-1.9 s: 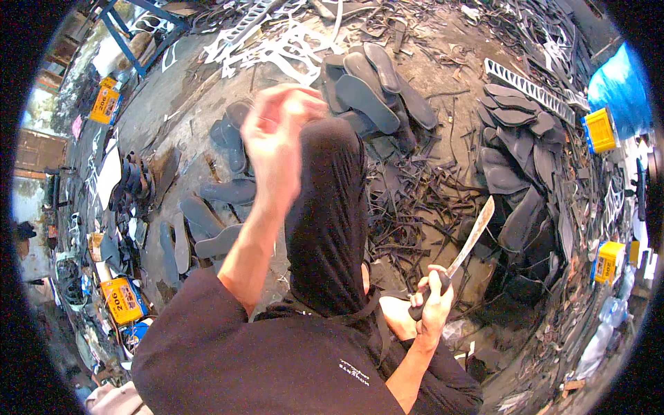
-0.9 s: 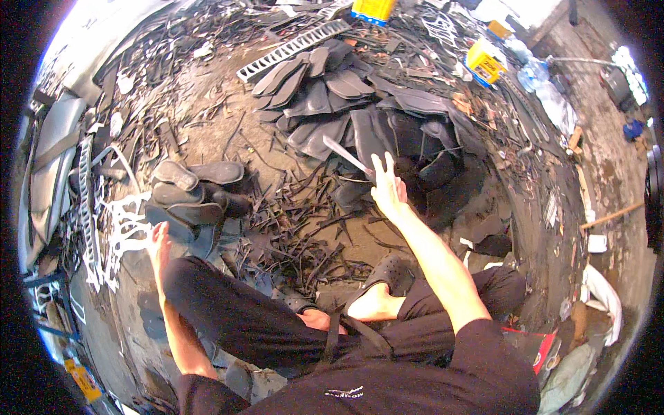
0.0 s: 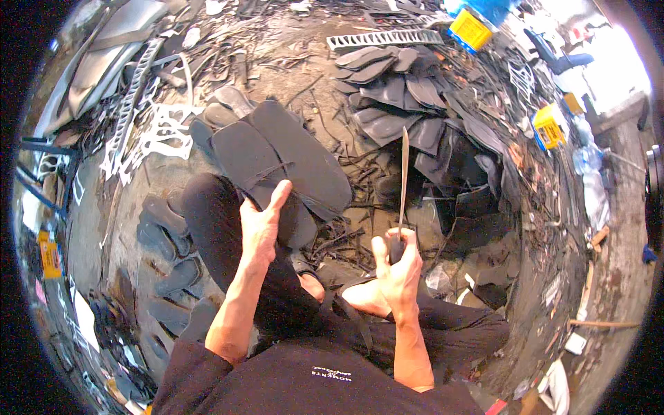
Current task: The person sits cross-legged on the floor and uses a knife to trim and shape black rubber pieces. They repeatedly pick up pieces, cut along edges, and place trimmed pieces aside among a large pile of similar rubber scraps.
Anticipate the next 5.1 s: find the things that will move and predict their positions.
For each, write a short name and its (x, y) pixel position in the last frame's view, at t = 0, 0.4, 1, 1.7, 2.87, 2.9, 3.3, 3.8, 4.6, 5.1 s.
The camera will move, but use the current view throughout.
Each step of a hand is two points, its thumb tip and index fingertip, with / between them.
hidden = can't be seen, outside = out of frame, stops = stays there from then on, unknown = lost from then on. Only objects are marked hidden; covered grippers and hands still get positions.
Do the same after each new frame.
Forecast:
long knife with black handle: (403, 192) (390, 180) (322, 224) (311, 218) (316, 175) (326, 178) (343, 286) (373, 192) (337, 253) (259, 196)
black rubber sole piece: (259, 182) (256, 168) (258, 185) (263, 195) (292, 272) (294, 273) (284, 273) (230, 147) (255, 190) (249, 209)
black rubber sole piece with white marks: (304, 159) (298, 141) (301, 156) (303, 164) (349, 185) stops
left hand: (287, 185)/(274, 182) (291, 181)/(266, 173) (268, 179)/(257, 179) (271, 191)/(264, 188) (292, 241)/(292, 232) (302, 239)/(301, 234) (313, 249)/(310, 243) (247, 189)/(243, 182) (278, 208)/(275, 205) (265, 242)/(269, 234)
right hand: (374, 244)/(391, 232) (364, 228)/(366, 232) (330, 266)/(338, 246) (324, 260)/(326, 248) (306, 255)/(309, 236) (309, 262)/(314, 245) (368, 286)/(376, 271) (366, 257)/(369, 253) (351, 303)/(359, 291) (294, 246)/(302, 237)

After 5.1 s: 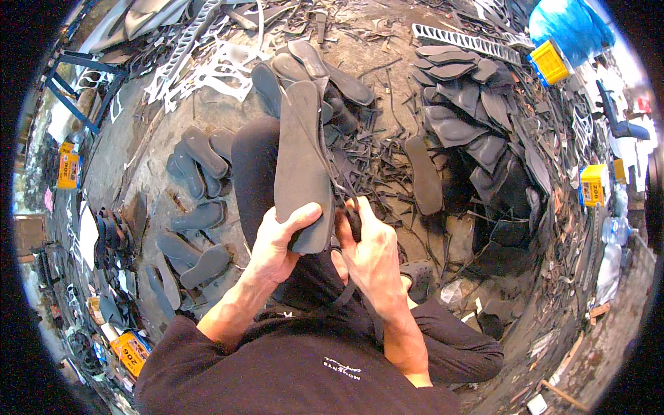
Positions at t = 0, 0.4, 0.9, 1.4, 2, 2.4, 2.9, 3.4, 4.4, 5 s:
long knife with black handle: (320, 156) (335, 164) (389, 181) (376, 246) (482, 168) (386, 223) (360, 207) (446, 158) (475, 163) (426, 191)
black rubber sole piece: (303, 166) (308, 173) (350, 230) (336, 266) (330, 96) (326, 145) (316, 178) (370, 193) (400, 187) (395, 203)
left hand: (314, 206)/(317, 199) (315, 218)/(318, 206) (332, 224)/(339, 213) (357, 207)/(366, 220) (262, 129)/(274, 120) (360, 156)/(368, 159) (339, 221)/(344, 218) (352, 217)/(354, 247) (372, 242)/(374, 235) (390, 236)/(395, 233)
right hand: (341, 220)/(350, 212) (338, 191)/(348, 186) (356, 259)/(368, 235) (388, 291)/(396, 277) (485, 222)/(444, 239) (384, 274)/(389, 262) (379, 224)/(371, 234) (407, 190)/(405, 195) (420, 196)/(434, 185) (399, 226)/(402, 221)

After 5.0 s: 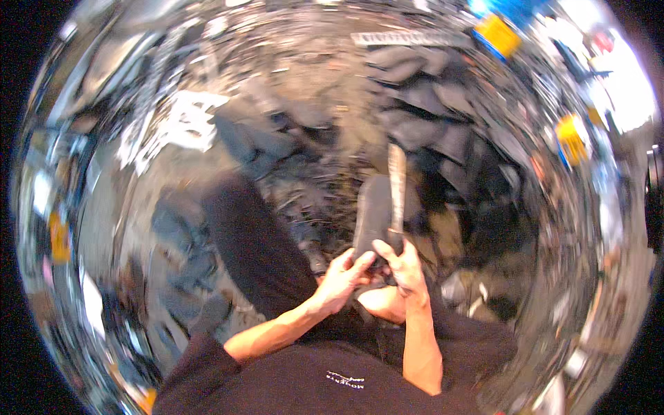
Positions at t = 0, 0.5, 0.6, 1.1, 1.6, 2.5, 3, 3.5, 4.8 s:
long knife with black handle: (396, 202) (530, 315) (512, 317) (502, 254) (367, 220) (446, 181) (398, 237) (392, 237) (337, 243)
black rubber sole piece: (373, 218) (515, 293) (512, 298) stops
black rubber sole piece with white marks: (394, 185) (394, 185) (394, 185) (390, 197) (360, 149) (381, 250) (365, 276) (333, 263) (285, 208)
left hand: (370, 255)/(376, 249) (374, 243)/(375, 248) (401, 238)/(401, 236) (368, 197)/(387, 174) (357, 151)/(355, 150) (379, 260)/(377, 246) (374, 210)/(375, 217) (364, 261)/(363, 234) (307, 229)/(303, 223)
right hand: (377, 243)/(381, 236) (514, 301)/(503, 301) (505, 304)/(497, 299) (477, 267)/(463, 268) (393, 265)/(391, 258) (398, 247)/(404, 232) (400, 278)/(397, 277) (427, 284)/(414, 293) (358, 279)/(358, 289)

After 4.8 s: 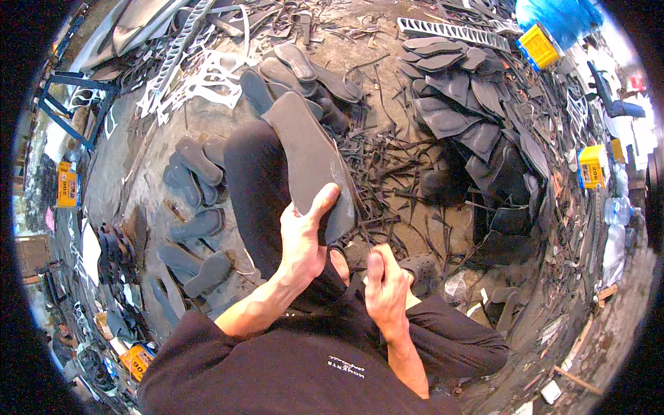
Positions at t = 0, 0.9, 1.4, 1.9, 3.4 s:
long knife with black handle: (358, 213) (342, 176) (368, 227) (347, 221) (366, 212)
black rubber sole piece with white marks: (313, 166) (323, 250) (332, 271) (340, 283) (320, 154)
left hand: (333, 191)/(328, 186) (316, 194)/(327, 192) (350, 216)/(361, 227) (368, 253)/(374, 242) (342, 175)/(342, 170)
right hand: (374, 252)/(370, 264) (338, 254)/(345, 229) (391, 280)/(392, 271) (413, 275)/(426, 269) (376, 264)/(373, 263)

